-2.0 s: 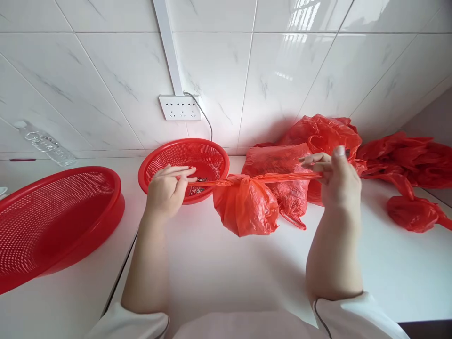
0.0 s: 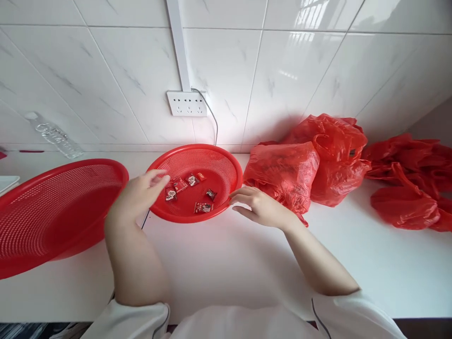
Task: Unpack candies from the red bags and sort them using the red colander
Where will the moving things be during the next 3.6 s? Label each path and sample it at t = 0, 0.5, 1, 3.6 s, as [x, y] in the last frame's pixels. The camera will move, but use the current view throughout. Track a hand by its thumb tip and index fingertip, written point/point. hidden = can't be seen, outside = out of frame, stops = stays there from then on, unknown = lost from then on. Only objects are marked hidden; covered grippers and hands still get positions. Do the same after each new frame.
small red colander: [194, 183] [194, 182] [195, 165] [198, 168]
left hand: [169, 178]/[166, 174] [158, 189]/[157, 190] [165, 172]/[154, 175] [253, 206]/[249, 200]
right hand: [238, 206]/[230, 205] [227, 200]/[223, 200] [275, 203]/[274, 195] [289, 185]/[282, 186]

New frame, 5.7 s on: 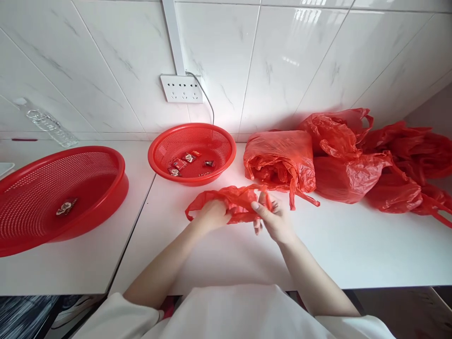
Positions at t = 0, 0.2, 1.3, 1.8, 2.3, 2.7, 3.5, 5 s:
open red plastic bag: [230, 203] [229, 198] [219, 205] [219, 204] stops
red candy packet with round flower print: hidden hidden hidden hidden [89, 162] [159, 156] [182, 160] [176, 155]
left hand: [231, 205]/[229, 211] [216, 203]/[215, 207] [105, 194]/[108, 192] [91, 194]/[81, 192] [96, 166]/[90, 167] [157, 159]/[159, 162] [176, 149]/[189, 151] [188, 155]/[191, 155]
right hand: [256, 201]/[264, 209] [275, 185]/[278, 182] [217, 205]/[219, 206] stops

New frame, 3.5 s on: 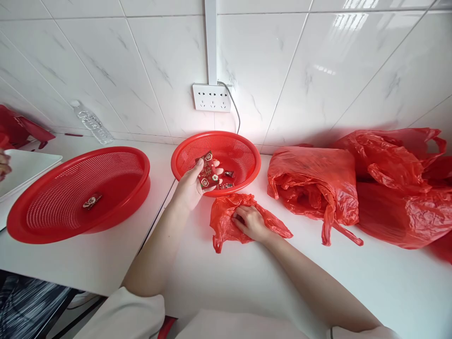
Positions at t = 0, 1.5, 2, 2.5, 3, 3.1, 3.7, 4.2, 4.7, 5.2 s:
small red colander: [217, 162] [217, 162] [217, 162] [217, 162] [217, 162] [217, 162] [217, 162] [214, 157] [225, 155] [225, 150]
open red plastic bag: [240, 219] [240, 219] [240, 220] [248, 219] [247, 232] [244, 236] [239, 228] stops
small orange candy: [217, 163] [217, 163] [217, 163] [217, 163] [217, 163] [217, 163] [217, 163] [217, 163] [222, 173] [226, 184]
left hand: [204, 160]/[215, 163] [215, 168]/[217, 166] [136, 168]/[117, 161] [232, 218]/[233, 211] [228, 236]/[231, 222] [234, 232]/[237, 227] [216, 222]/[221, 203] [208, 192]/[213, 187] [215, 200]/[219, 196] [214, 199]/[218, 192]
right hand: [235, 218]/[236, 220] [235, 218]/[237, 221] [235, 218]/[235, 220] [235, 237]/[231, 224] [262, 227]/[257, 227] [256, 234]/[249, 238] [262, 240]/[245, 212] [244, 196]/[232, 189] [237, 191]/[232, 186] [232, 202]/[228, 192]

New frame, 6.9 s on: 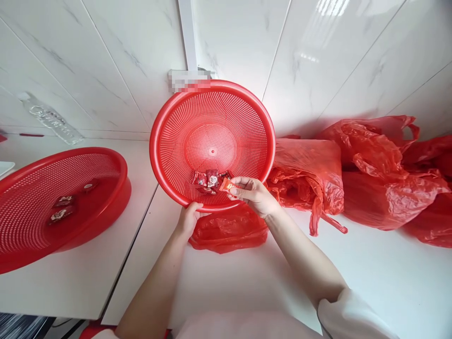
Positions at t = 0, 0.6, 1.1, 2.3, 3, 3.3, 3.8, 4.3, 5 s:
small red colander: [212, 145] [214, 144] [226, 148] [218, 145] [208, 142] [213, 142] [214, 141] [197, 139] [214, 138]
small orange candy: [228, 186] [232, 205] hidden [233, 222] [233, 222] [233, 222] hidden hidden hidden
dark red candy with gold print: hidden hidden [216, 197] [239, 243] stops
dark red and silver candy: [223, 179] [223, 179] hidden hidden [244, 178] [240, 186] [232, 225] [232, 225] hidden
red candy with white emblem: hidden hidden hidden hidden [218, 195] [218, 195] [223, 201] [238, 183] [230, 233]
left hand: [203, 202]/[207, 192] [205, 203]/[210, 196] [209, 207]/[212, 203] [204, 205]/[205, 200] [199, 203]/[201, 192] [200, 203]/[203, 198] [202, 204]/[203, 193] [197, 201]/[202, 198] [206, 205]/[208, 192]
right hand: [232, 191]/[229, 184] [242, 203]/[233, 197] [217, 204]/[207, 197] [224, 202]/[221, 190] [237, 185]/[226, 174] [240, 176]/[228, 183] [227, 205]/[217, 201] [239, 183]/[231, 179] [221, 194]/[217, 182]

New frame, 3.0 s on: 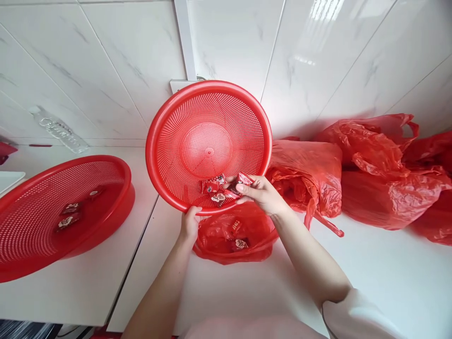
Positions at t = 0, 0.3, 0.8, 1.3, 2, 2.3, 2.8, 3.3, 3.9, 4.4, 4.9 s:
small red colander: [209, 147] [214, 147] [214, 147] [198, 145] [214, 143] [222, 145] [208, 141] [212, 142] [215, 146] stops
dark red and silver candy: [244, 181] [240, 189] [234, 228] [234, 228] hidden hidden hidden hidden hidden hidden hidden
red candy with white emblem: [218, 198] [218, 198] [225, 205] [239, 186] [232, 236] stops
red candy with black and white label: [208, 187] [208, 187] [208, 187] [208, 187] [208, 187] [220, 198] [229, 192] [231, 185] [231, 186] [239, 179] [236, 185]
left hand: [201, 207]/[203, 197] [202, 207]/[205, 202] [204, 208]/[205, 197] [199, 205]/[204, 202] [208, 209]/[210, 196] stops
right hand: [237, 188]/[227, 178] [241, 179]/[229, 187] [229, 208]/[219, 204] [240, 186]/[232, 183] [223, 197]/[218, 185] [222, 203]/[215, 194] [231, 187]/[225, 190] [233, 182]/[227, 183] [227, 192]/[225, 187] [236, 178]/[233, 177] [237, 177]/[229, 182]

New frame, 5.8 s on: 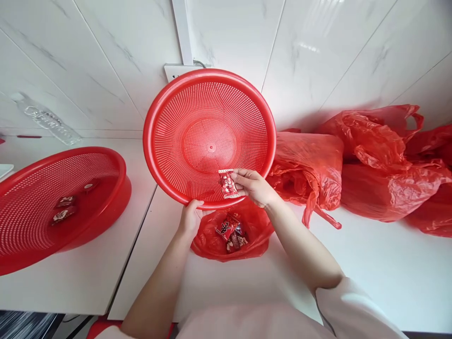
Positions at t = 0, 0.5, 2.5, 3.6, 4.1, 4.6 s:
small red colander: [210, 138] [213, 140] [204, 160] stops
large red colander: [58, 206] [58, 206] [58, 206] [152, 117] [10, 300] [58, 226]
red candy with white lettering: [229, 184] [232, 187] [243, 235] stops
left hand: [203, 201]/[208, 193] [204, 201]/[210, 196] [158, 188]/[157, 191] unknown
right hand: [231, 176]/[224, 177] [234, 183]/[228, 169] [235, 195]/[228, 171] [248, 177]/[259, 162] [190, 238]/[187, 221] [136, 227]/[133, 210]

